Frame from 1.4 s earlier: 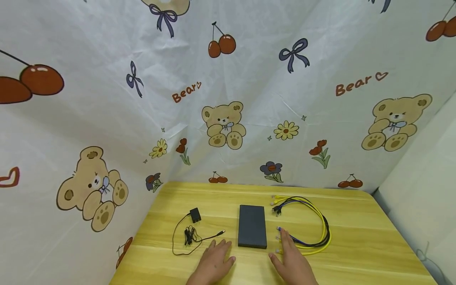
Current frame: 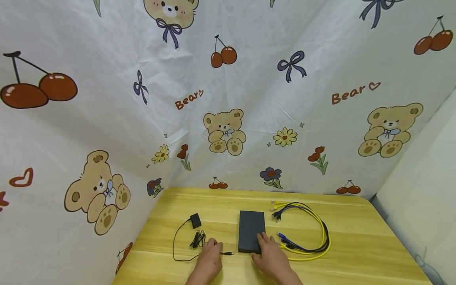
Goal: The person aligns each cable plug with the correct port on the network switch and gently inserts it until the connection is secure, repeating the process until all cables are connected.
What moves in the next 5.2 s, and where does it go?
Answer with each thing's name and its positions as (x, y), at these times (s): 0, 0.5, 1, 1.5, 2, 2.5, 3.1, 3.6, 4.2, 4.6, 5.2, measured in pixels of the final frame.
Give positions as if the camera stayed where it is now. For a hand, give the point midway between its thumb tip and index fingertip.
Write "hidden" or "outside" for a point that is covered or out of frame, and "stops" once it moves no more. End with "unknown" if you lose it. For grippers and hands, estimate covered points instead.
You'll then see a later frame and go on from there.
black power adapter with cord: (197, 239) (199, 238) (200, 238) (200, 238) (200, 238) (200, 240) (207, 240) (208, 236) stops
left hand: (223, 253) (227, 253) (226, 255) (227, 253) (230, 252) (233, 248) (244, 246) (246, 239) (247, 240) (245, 242) (246, 247)
right hand: (257, 247) (254, 245) (252, 245) (248, 241) (249, 241) (251, 238) stops

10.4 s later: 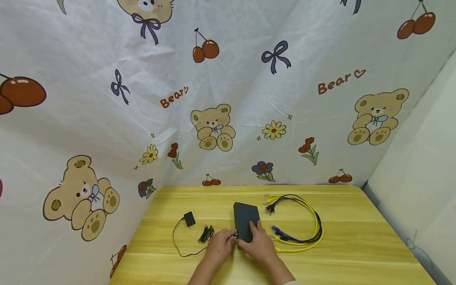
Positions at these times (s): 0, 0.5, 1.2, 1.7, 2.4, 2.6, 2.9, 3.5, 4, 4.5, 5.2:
left hand: (239, 235) (238, 237) (239, 237) (240, 236) (238, 240) (239, 241) (239, 241) (247, 230) (262, 224) (260, 227) unknown

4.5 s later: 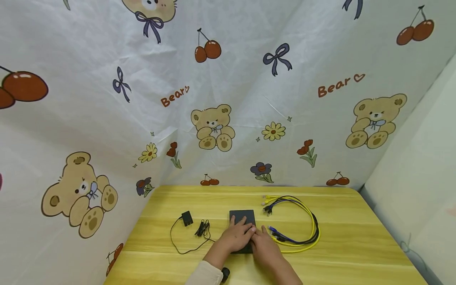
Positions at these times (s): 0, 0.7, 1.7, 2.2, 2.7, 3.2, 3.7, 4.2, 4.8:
black network switch: (242, 231) hidden (243, 237) (242, 239) (242, 241) (243, 241) (246, 242) stops
right hand: (251, 239) (264, 232) (276, 236) (276, 238) (274, 233) (276, 226) (273, 226) (268, 230) (270, 233)

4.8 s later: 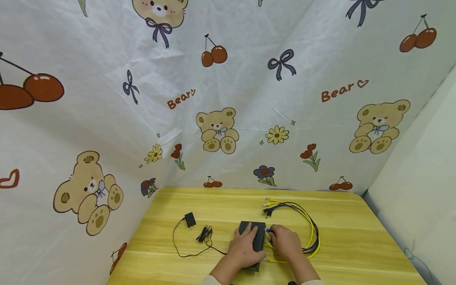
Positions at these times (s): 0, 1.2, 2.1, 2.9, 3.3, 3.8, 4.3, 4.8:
right hand: (273, 236) (271, 237) (271, 237) (271, 237) (270, 235) (272, 240) (273, 245) (276, 249)

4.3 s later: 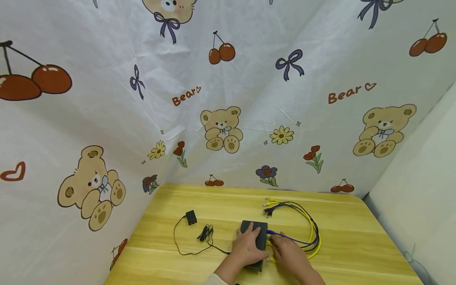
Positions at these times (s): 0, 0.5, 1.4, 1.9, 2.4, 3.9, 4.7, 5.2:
right hand: (275, 246) (278, 250) (276, 246) (274, 244) (273, 246) (272, 242) (274, 255) (275, 255)

